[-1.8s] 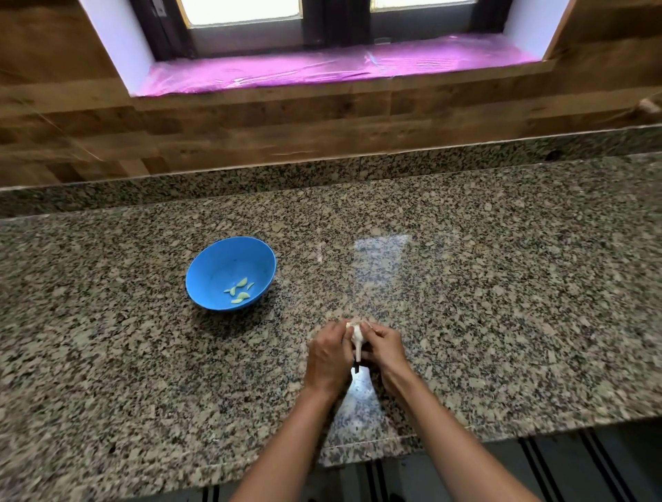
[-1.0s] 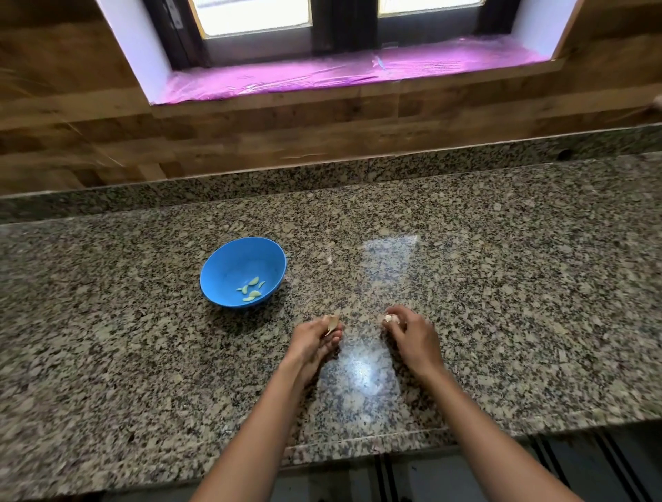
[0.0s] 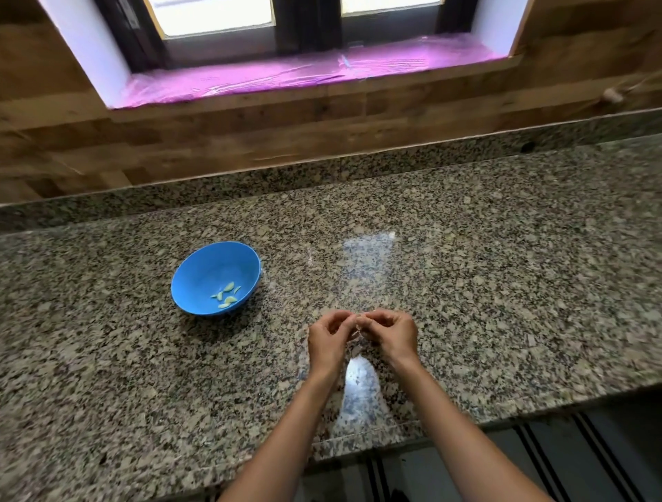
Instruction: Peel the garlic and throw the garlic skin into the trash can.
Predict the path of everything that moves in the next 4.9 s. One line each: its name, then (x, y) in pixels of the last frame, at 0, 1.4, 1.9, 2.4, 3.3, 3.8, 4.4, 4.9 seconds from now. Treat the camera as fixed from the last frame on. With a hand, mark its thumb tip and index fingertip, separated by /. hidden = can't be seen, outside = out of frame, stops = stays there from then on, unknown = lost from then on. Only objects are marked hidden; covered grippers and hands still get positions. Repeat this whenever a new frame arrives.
large garlic clove: (358, 323) hidden hidden hidden (308, 346) (310, 344) (310, 338) (300, 335)
left hand: (354, 320)/(356, 313) (307, 357)/(303, 356) (304, 354)/(300, 356) (300, 355)/(297, 356) (304, 346)/(309, 346) (304, 342)/(308, 342) (305, 339)/(308, 333) (299, 339)/(297, 328)
right hand: (356, 319)/(360, 316) (312, 369)/(316, 329) (312, 369)/(315, 330) (315, 364)/(313, 333) (312, 348)/(308, 344) (314, 346)/(307, 344) (318, 338)/(312, 336) (320, 337)/(315, 337)

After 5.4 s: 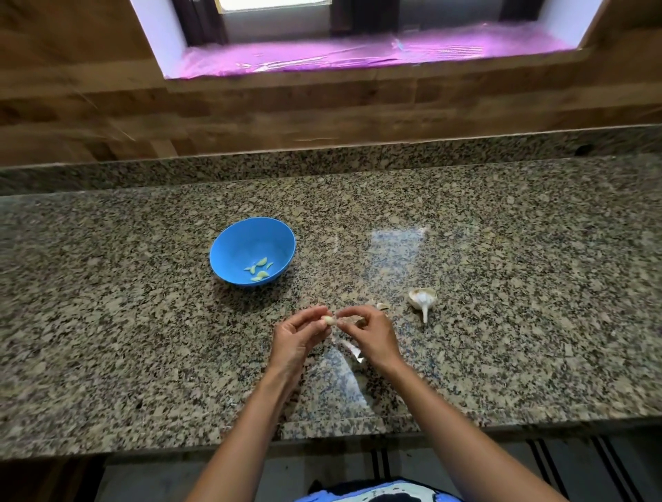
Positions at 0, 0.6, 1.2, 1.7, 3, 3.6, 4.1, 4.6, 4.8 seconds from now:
large garlic clove: (328, 320) (330, 318) (333, 322) (332, 322) (336, 327) (339, 325) (337, 326) (289, 335) (289, 334)
white garlic skin piece: hidden hidden hidden hidden hidden hidden (348, 326) (373, 328) (377, 336)
left hand: (327, 324)/(325, 309) (329, 324)/(328, 314) (332, 323)/(331, 314) (333, 322)/(332, 314) (332, 328)/(332, 318) (334, 326)/(335, 316) (332, 326)/(328, 316) (284, 332)/(284, 320) (326, 318)/(324, 298)
right hand: (333, 321)/(333, 316) (331, 323)/(331, 316) (329, 322)/(331, 322) (328, 322)/(332, 328) (339, 326)/(336, 325) (341, 319)/(338, 318) (347, 318)/(343, 320) (378, 320)/(372, 322) (380, 327)/(375, 326)

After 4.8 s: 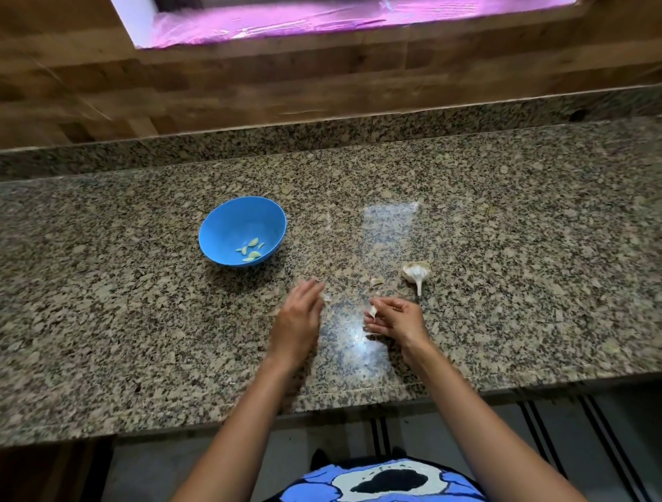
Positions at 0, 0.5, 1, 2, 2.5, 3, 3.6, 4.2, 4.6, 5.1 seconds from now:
large garlic clove: (278, 295) (262, 246) stops
white garlic skin piece: (372, 312) (394, 316) (323, 345) outside hidden hidden hidden hidden hidden hidden
thin garlic skin scrap: (325, 316) (319, 331) (313, 346) hidden outside hidden hidden hidden hidden hidden
left hand: (321, 296)/(318, 276) (353, 344)/(360, 330) (282, 357)/(278, 347) outside outside outside outside (235, 354)/(238, 333) (279, 281)/(285, 274) (382, 284)/(383, 279)
right hand: (375, 302)/(370, 302) (397, 306)/(396, 303) (321, 335)/(319, 335) outside unknown

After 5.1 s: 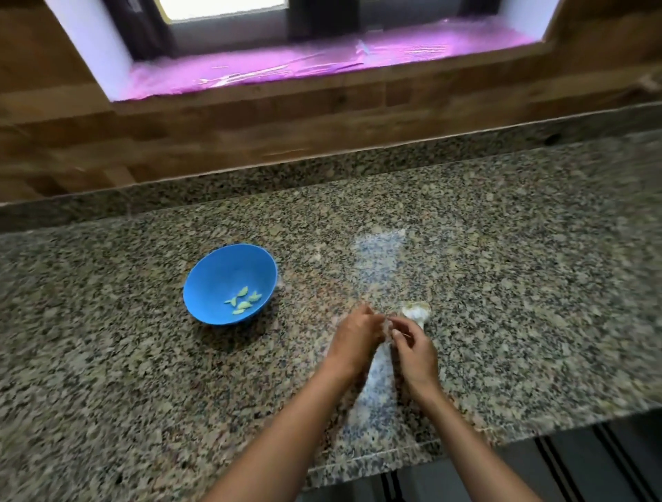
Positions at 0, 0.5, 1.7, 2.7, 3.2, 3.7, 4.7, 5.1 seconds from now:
small garlic clove: hidden (353, 333) (341, 357) (340, 356) (346, 349) (347, 348) (342, 355) (336, 355)
left hand: (382, 329)/(382, 322) (351, 331)/(355, 327) (328, 350)/(331, 358) (334, 360)/(345, 366) (343, 349)/(353, 349) (346, 354)/(354, 352) (339, 357)/(342, 346) (334, 356)/(333, 347)
right hand: (393, 329)/(388, 317) (358, 335)/(350, 326) (344, 357)/(344, 370) (346, 355)/(343, 349) (353, 345)/(351, 344) (351, 343)/(349, 345) (345, 353)/(340, 343) (357, 357)/(356, 352)

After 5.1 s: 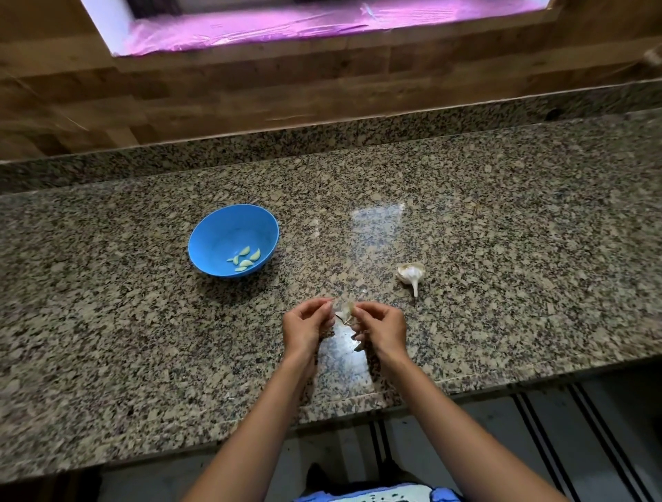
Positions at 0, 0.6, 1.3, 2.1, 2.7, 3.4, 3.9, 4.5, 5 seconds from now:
small garlic clove: (333, 307) (349, 316) (253, 256) stops
papery garlic skin bits: (345, 309) (364, 305) (290, 377) outside outside outside hidden hidden hidden
left hand: (331, 308)/(330, 301) (348, 315)/(347, 304) (380, 315)/(382, 298) outside/(151, 495) outside outside outside outside (301, 332)/(306, 322)
right hand: (352, 311)/(352, 306) (351, 319)/(349, 314) (395, 309)/(392, 301) (218, 406)/(210, 424) outside outside outside outside (370, 276)/(366, 267)

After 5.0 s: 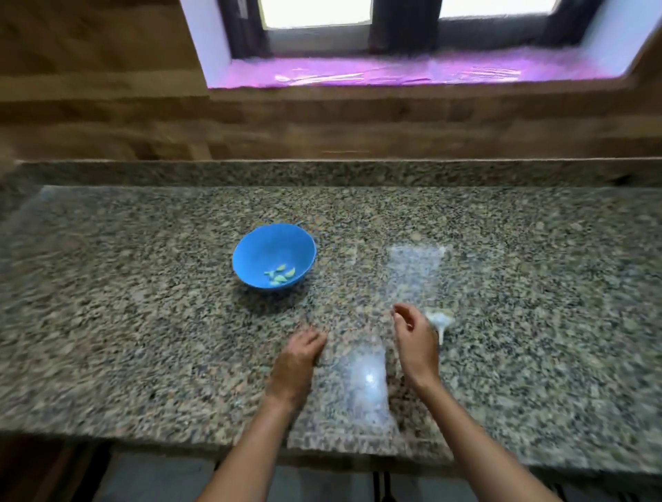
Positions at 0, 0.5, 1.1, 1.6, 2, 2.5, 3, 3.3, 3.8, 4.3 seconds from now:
white garlic bulb: (440, 322) (428, 318) (370, 324) (384, 320) (397, 316) stops
garlic clove: hidden hidden (353, 320) hidden hidden hidden (338, 326) (336, 318) (340, 310) (343, 311)
left hand: (318, 355)/(325, 346) (328, 258)/(327, 249) (350, 314)/(352, 314) (322, 321)/(321, 315) (332, 333)/(331, 334) (337, 338)/(333, 338) (333, 330)/(339, 326) (334, 313)/(334, 327) (335, 308)/(338, 315) (343, 316)/(346, 304)
right hand: (396, 313)/(393, 303) (415, 319)/(430, 305) (364, 335)/(373, 307) (364, 325)/(379, 293) (339, 350)/(355, 333) (338, 350)/(355, 330) (342, 333)/(338, 312) (334, 323)/(325, 323) (339, 312)/(332, 319) (342, 313)/(336, 321)

